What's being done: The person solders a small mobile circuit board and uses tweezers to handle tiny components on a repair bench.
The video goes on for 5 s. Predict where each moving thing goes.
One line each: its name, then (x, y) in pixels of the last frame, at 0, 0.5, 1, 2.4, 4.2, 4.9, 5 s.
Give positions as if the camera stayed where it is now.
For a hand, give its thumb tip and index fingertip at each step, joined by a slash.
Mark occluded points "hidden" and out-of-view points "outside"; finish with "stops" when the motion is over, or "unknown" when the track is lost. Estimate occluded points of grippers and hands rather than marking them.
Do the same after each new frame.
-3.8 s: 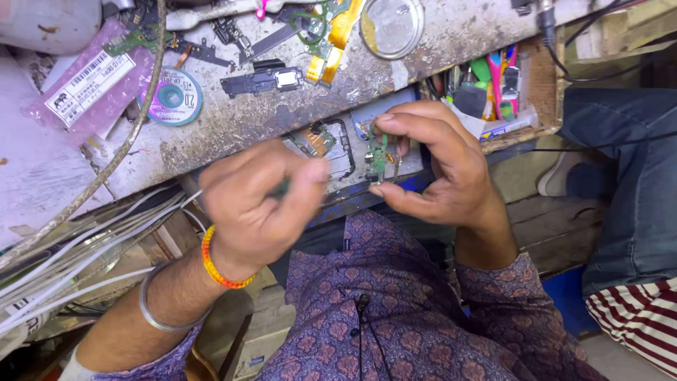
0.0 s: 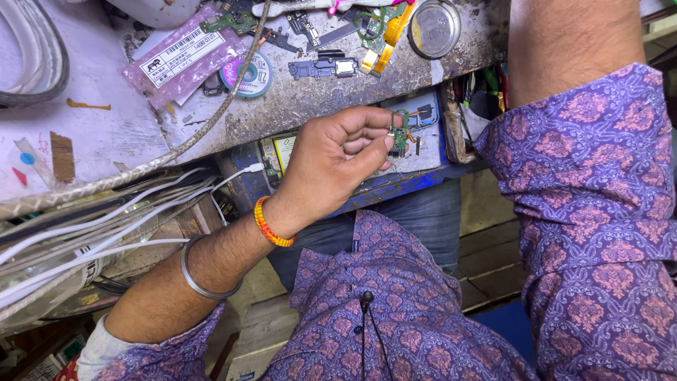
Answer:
small green circuit board: (400, 135) (400, 132) (400, 137) (396, 133) (414, 128) (406, 126) (407, 124)
green-handled soldering iron: hidden hidden hidden hidden hidden (532, 110) (518, 120)
left hand: (386, 142)/(397, 122) (387, 140)/(399, 120) (385, 144)/(398, 125) (387, 135)/(404, 94) (407, 126)/(421, 83) (401, 124)/(412, 84) (401, 123)/(412, 83)

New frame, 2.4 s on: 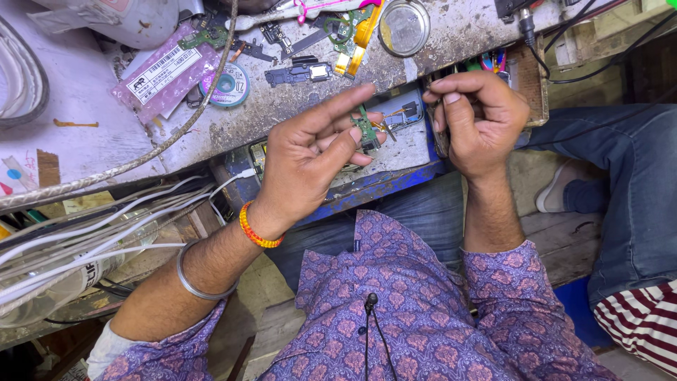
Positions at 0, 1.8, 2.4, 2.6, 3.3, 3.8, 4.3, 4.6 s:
small green circuit board: (366, 130) (387, 123) (379, 122) stops
green-handled soldering iron: hidden hidden (505, 93) (496, 104) (502, 102) (495, 111) (501, 106) (502, 108)
left hand: (357, 133)/(369, 90) (378, 122)/(389, 76) (373, 120)/(381, 78) stops

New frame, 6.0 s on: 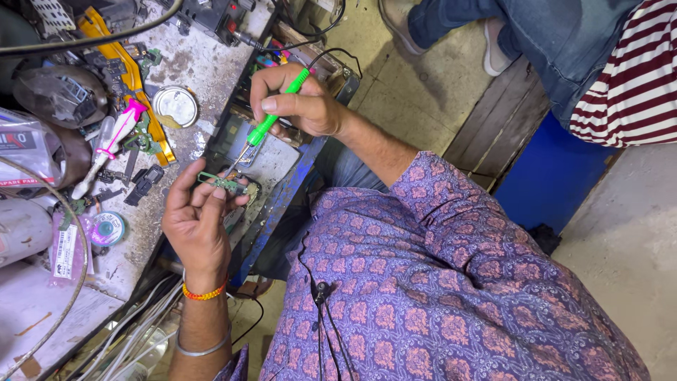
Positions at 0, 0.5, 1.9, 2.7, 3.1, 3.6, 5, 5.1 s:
small green circuit board: (224, 184) (224, 186) (214, 223) (231, 225) (239, 226) (240, 226) (175, 171) (175, 171)
green-handled soldering iron: (272, 117) (268, 119) (226, 104) (227, 117) (223, 117) (226, 100) (238, 150) (237, 149)
left hand: (218, 189)/(200, 163) (218, 192)/(198, 166) (211, 231)/(183, 207) (232, 232)/(203, 215) (235, 234)/(209, 215) (236, 234)/(209, 216) (181, 181)/(155, 165) (181, 181)/(155, 165)
right hand: (268, 105)/(266, 117) (265, 107)/(262, 119) (207, 115)/(198, 101) (204, 131)/(202, 119) (200, 129)/(198, 117) (206, 110)/(204, 94) (215, 168)/(210, 154) (216, 167)/(210, 153)

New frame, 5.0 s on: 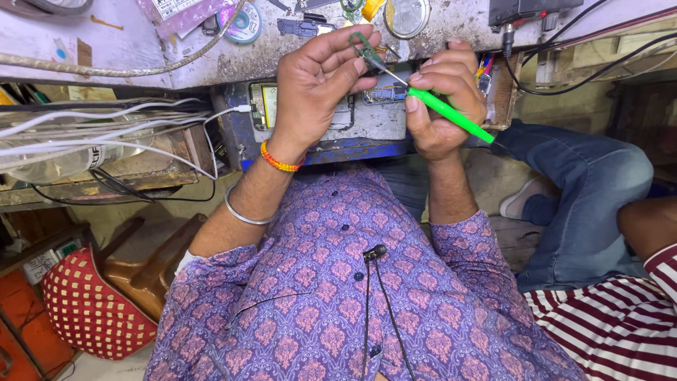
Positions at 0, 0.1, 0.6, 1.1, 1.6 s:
green-handled soldering iron: (440, 109) (442, 108) (441, 107) (440, 109) (486, 93)
right hand: (407, 95)/(415, 82) (410, 96)/(417, 82) (408, 95)/(417, 80) (406, 97)/(415, 82) (454, 109)/(459, 72)

